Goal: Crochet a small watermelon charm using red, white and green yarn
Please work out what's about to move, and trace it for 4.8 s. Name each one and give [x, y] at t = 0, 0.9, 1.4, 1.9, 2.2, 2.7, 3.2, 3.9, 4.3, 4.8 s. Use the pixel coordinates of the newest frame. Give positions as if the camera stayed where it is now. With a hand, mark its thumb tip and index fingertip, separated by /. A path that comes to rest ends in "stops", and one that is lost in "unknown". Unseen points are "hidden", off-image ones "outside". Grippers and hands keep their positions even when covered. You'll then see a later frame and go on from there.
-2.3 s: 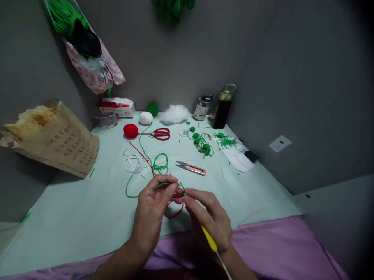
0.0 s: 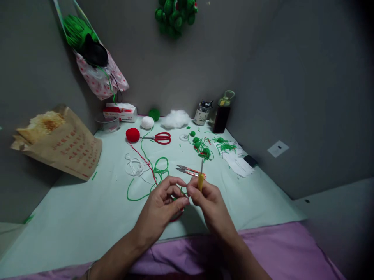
yellow crochet hook: [201, 176] [193, 180] [192, 179] [194, 181] [194, 181] [200, 182] [204, 180] [193, 189] [212, 151] [204, 165]
crocheted watermelon piece: [184, 194] [182, 185] [181, 184] [184, 183] [184, 183] [186, 186] [188, 187] [188, 197] [208, 152] [208, 152]
red yarn strand: hidden [175, 212] [176, 211] [176, 211] [176, 211] [176, 211] [176, 211] [176, 211] [182, 208] [150, 165]
green yarn strand: [154, 174] [153, 171] [153, 171] [153, 171] [153, 171] [153, 171] [153, 173] [160, 164] [154, 176] [145, 155]
left hand: [191, 196]/[186, 188] [185, 187]/[177, 184] [179, 177]/[176, 180] [175, 189]/[183, 188] [175, 186]/[182, 186] [175, 188]/[179, 191] [186, 185]/[183, 187] [178, 179]/[172, 187] [190, 230]/[197, 191] [156, 148]/[158, 145]
right hand: [188, 185]/[191, 196] [188, 183]/[188, 190] [184, 183]/[188, 191] [185, 184]/[187, 192] [185, 186]/[185, 193] [190, 184]/[189, 190] [192, 182]/[186, 188] [188, 194]/[190, 200] [207, 150]/[206, 148] [205, 167]/[208, 175]

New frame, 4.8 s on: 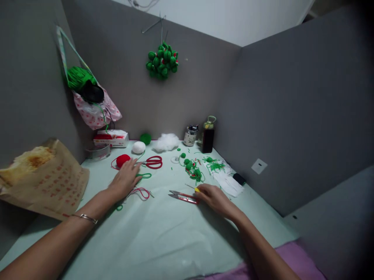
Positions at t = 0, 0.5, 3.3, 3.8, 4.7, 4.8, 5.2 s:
yellow crochet hook: [196, 189] [198, 172] [179, 154] [171, 178] [170, 182] stops
left hand: [148, 174]/[149, 171] [178, 218]/[182, 217] [171, 203]/[171, 211] [161, 185]/[158, 189] [163, 185]/[163, 191] [161, 183]/[163, 190] [163, 186]/[162, 191]
right hand: [196, 191]/[200, 199] [196, 177]/[196, 176] [175, 158]/[177, 155] [164, 186]/[165, 189] [160, 191]/[160, 188] stops

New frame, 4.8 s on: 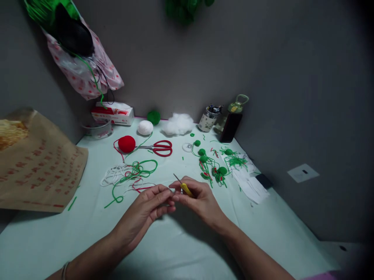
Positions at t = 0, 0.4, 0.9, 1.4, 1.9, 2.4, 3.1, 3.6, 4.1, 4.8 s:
yellow crochet hook: [183, 187] [182, 186] [181, 187] [181, 187] [211, 164] [159, 164] [180, 172] [180, 182] [183, 181] [182, 179]
small metal keychain fitting: [174, 191] [172, 191] [172, 196] [172, 196] [169, 164] [168, 171] [168, 182] [170, 190] stops
left hand: [172, 187]/[173, 194] [175, 191]/[172, 196] [177, 196]/[177, 200] [175, 196]/[175, 198] [172, 189]/[169, 195] [174, 193]/[170, 199] [170, 185]/[164, 184] [172, 187]/[173, 193] stops
right hand: [172, 197]/[170, 191] [170, 202]/[168, 189] [171, 205]/[170, 196] [169, 204]/[168, 197] [196, 169]/[195, 175] [160, 169]/[154, 165] [165, 177]/[171, 182] [170, 198]/[166, 187] [169, 200]/[167, 189] [169, 195]/[167, 188]

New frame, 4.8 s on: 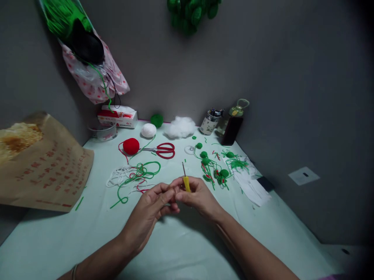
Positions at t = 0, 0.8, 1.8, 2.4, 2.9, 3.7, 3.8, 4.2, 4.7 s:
yellow crochet hook: [186, 180] [218, 144] [192, 147] [209, 137] [229, 153] [225, 166] stops
left hand: [176, 190]/[176, 196] [179, 191]/[174, 200] [180, 188]/[174, 197] [185, 154]/[181, 159] [194, 147]/[192, 144] [193, 144]/[192, 142] stops
right hand: [174, 195]/[171, 189] [206, 145]/[207, 147] [191, 150]/[191, 145] [200, 138]/[198, 138] [221, 156]/[221, 164] [216, 168]/[215, 177] stops

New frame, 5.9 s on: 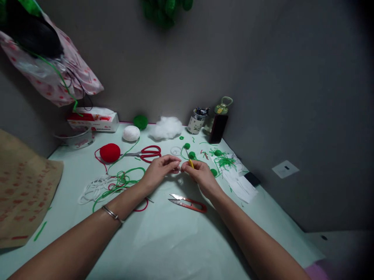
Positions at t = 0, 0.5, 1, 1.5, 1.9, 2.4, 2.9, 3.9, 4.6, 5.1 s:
yellow crochet hook: [191, 163] [195, 163] [191, 167] [203, 162] [202, 165] [197, 175] [191, 182] [191, 181] [193, 179] [193, 176]
metal key ring: [181, 168] [187, 172] [184, 177] [194, 172] [190, 176] [184, 179] hidden hidden hidden hidden
left hand: [182, 165]/[181, 163] [182, 166]/[178, 158] [179, 163]/[176, 159] [182, 140]/[181, 137] [187, 168]/[184, 167] [184, 178]/[180, 179] [187, 181]/[183, 180] [187, 181]/[179, 180] [189, 184]/[180, 183] [189, 180]/[184, 177]
right hand: [180, 166]/[183, 171] [186, 166]/[188, 171] [183, 173]/[184, 175] [192, 164]/[193, 169] [191, 170]/[191, 175] [185, 177]/[185, 177] [188, 181]/[180, 174] [180, 185]/[178, 187] [179, 186]/[176, 186] [181, 182]/[181, 187]

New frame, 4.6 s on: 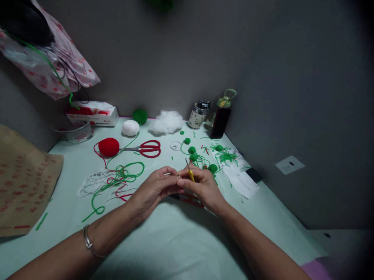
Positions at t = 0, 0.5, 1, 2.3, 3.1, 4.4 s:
yellow crochet hook: [191, 173] [191, 171] [192, 170] [180, 176] stops
orange thread snips: [186, 198] [186, 198] [186, 198] [182, 196] [190, 171] [190, 175]
left hand: [186, 179]/[178, 177] [186, 175]/[182, 171] [183, 172]/[180, 172] [176, 162]/[174, 164] [175, 162]/[169, 165] [175, 167]/[173, 170]
right hand: [176, 180]/[174, 180] [178, 176]/[179, 181] [181, 171]/[181, 185] [186, 200]/[183, 203] [189, 172]/[179, 173] [189, 168]/[179, 182]

